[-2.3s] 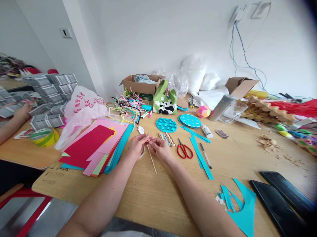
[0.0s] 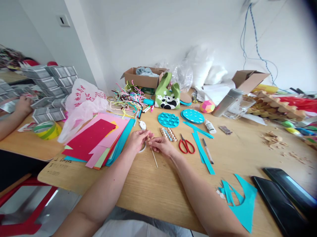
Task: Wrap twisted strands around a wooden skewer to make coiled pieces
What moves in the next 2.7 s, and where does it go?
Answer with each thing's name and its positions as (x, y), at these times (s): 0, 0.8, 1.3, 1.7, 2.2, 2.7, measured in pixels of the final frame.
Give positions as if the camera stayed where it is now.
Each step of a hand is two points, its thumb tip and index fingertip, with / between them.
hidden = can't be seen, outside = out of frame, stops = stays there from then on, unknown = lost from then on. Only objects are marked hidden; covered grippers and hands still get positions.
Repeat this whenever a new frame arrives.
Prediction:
small coiled twisted strand: (148, 138) (148, 139) (147, 139) (147, 140) (147, 140) (156, 135)
left hand: (151, 131)/(150, 132) (151, 131)/(150, 132) (151, 130)/(149, 132) (152, 131)/(150, 132) (152, 131)/(150, 133) (158, 137)/(157, 137)
right hand: (149, 143)/(149, 147) (148, 145)/(149, 148) (148, 142)/(148, 145) (147, 144)/(148, 148) (148, 147)/(153, 151) (157, 131)/(158, 135)

